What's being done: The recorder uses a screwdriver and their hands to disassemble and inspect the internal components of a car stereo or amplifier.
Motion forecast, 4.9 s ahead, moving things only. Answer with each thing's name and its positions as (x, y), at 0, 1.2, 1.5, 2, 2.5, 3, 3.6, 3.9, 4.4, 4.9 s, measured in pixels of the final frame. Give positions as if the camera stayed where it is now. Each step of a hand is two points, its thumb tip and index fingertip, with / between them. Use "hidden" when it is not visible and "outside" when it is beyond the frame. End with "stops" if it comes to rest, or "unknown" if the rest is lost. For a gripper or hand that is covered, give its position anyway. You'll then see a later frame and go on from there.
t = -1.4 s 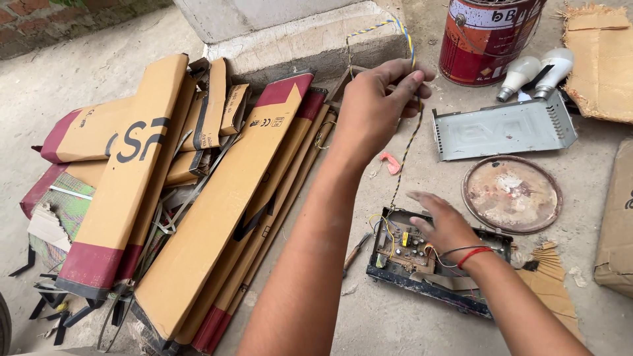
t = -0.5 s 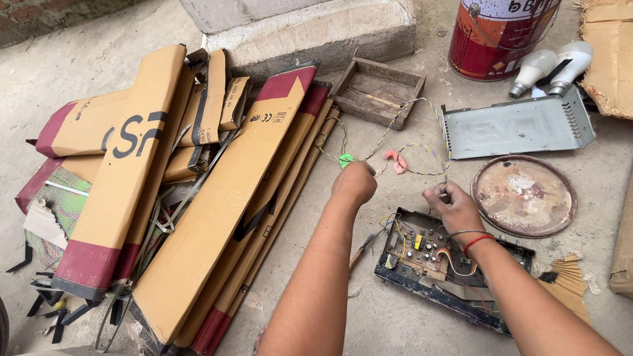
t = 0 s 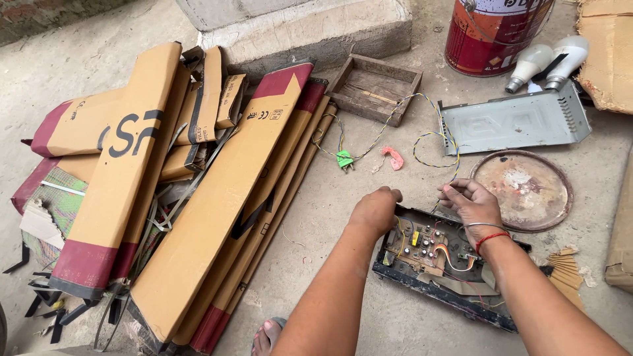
open black stereo chassis with circuit boards: (451, 265) (449, 265) (449, 267) (449, 271) (465, 280) (502, 259) (452, 281) stops
twisted yellow-blue power cord with green plug: (425, 143) (435, 146) (435, 146) (435, 146) (392, 168) (391, 168) (410, 154) (419, 155) (415, 166) (403, 177)
left hand: (389, 218)/(398, 201) (387, 228)/(390, 216) (388, 225)/(396, 217) (402, 220)/(396, 206) (401, 195)/(414, 210) (372, 234)/(369, 256) (420, 155)/(414, 152) (442, 160)/(432, 152) (423, 148)/(406, 152) (413, 228)/(410, 224)
right hand: (450, 187)/(450, 183) (493, 132)/(494, 116) (453, 204)/(455, 194) (447, 232)/(443, 210) (464, 254)/(440, 221) (513, 223)/(502, 197) (451, 240)/(441, 224) (421, 233)/(416, 206) (450, 203)/(445, 204) (447, 202)/(442, 190)

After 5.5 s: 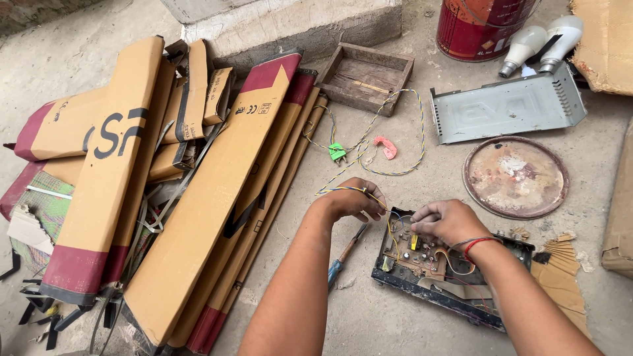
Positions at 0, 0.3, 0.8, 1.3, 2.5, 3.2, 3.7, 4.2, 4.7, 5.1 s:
left hand: (380, 212)/(384, 208) (389, 236)/(383, 238) (390, 248)/(398, 254) (393, 251)/(396, 252) (435, 234)/(434, 228) (439, 229)/(435, 226) (430, 217)/(425, 220) (427, 217)/(421, 216) (430, 219)/(427, 217) (436, 229)/(432, 226)
right hand: (417, 232)/(416, 226) (423, 219)/(420, 211) (425, 219)/(413, 211) (421, 218)/(412, 213) (446, 232)/(439, 209) (440, 231)/(445, 223) (434, 221)/(444, 220) (503, 202)/(502, 193) (438, 225)/(437, 216) (441, 234)/(446, 225)

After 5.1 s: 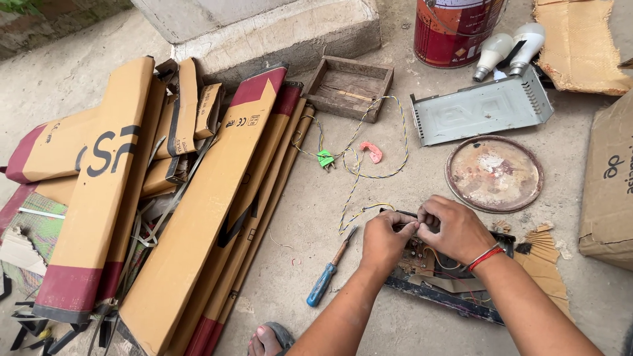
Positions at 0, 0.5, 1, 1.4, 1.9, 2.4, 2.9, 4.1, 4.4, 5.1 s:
left hand: (416, 224)/(412, 221) (409, 217)/(408, 216) (407, 234)/(409, 230) (398, 237)/(404, 227) (409, 234)/(411, 229) (410, 227)/(409, 228) (409, 228)/(408, 231) (411, 219)/(410, 219) (403, 217)/(405, 221) (409, 218)/(409, 220)
right hand: (421, 228)/(425, 219) (419, 217)/(421, 209) (417, 241)/(415, 237) (415, 231)/(414, 230) (413, 244)/(414, 245) (413, 231)/(413, 218) (418, 233)/(418, 223) (421, 226)/(421, 216) (422, 227)/(418, 215) (417, 224)/(421, 216)

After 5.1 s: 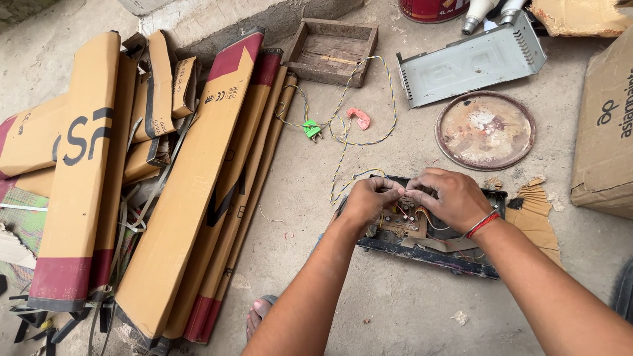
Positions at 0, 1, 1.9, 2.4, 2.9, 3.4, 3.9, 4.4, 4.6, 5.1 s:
right hand: (410, 196)/(413, 188) (418, 196)/(414, 202) (420, 194)/(417, 199) (423, 189)/(424, 176) (413, 193)/(411, 196) (423, 195)/(430, 181) (414, 196)/(419, 190) (419, 192)/(419, 174) (416, 198)/(415, 188) (418, 195)/(414, 201)

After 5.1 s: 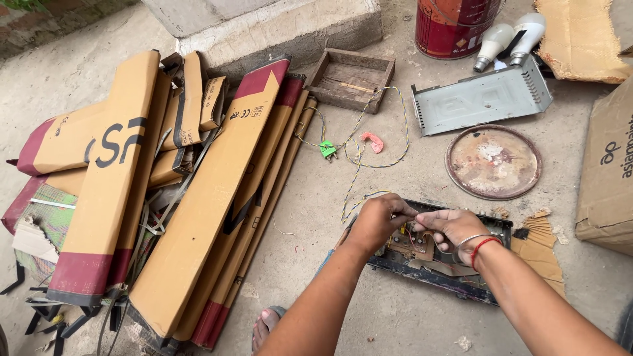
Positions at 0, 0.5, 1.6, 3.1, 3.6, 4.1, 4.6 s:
right hand: (422, 217)/(418, 223) (418, 219)/(424, 205) (420, 216)/(432, 201) (417, 216)/(422, 213) (419, 217)/(421, 202) (422, 224)/(424, 217) (425, 202)/(423, 226)

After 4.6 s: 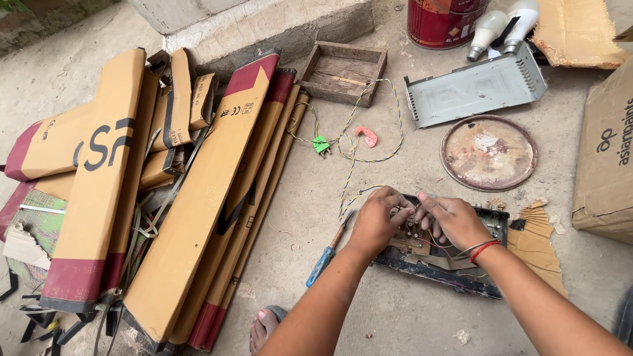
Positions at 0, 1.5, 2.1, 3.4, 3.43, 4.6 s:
left hand: (410, 213)/(406, 209) (393, 197)/(383, 194) (402, 218)/(408, 228) (408, 237)/(405, 231) (409, 236)/(404, 232) (399, 227)/(391, 223)
right hand: (421, 197)/(420, 222) (419, 204)/(420, 199) (411, 235)/(407, 227) (413, 249)/(410, 245) (414, 247)/(411, 245) (406, 225)/(403, 220)

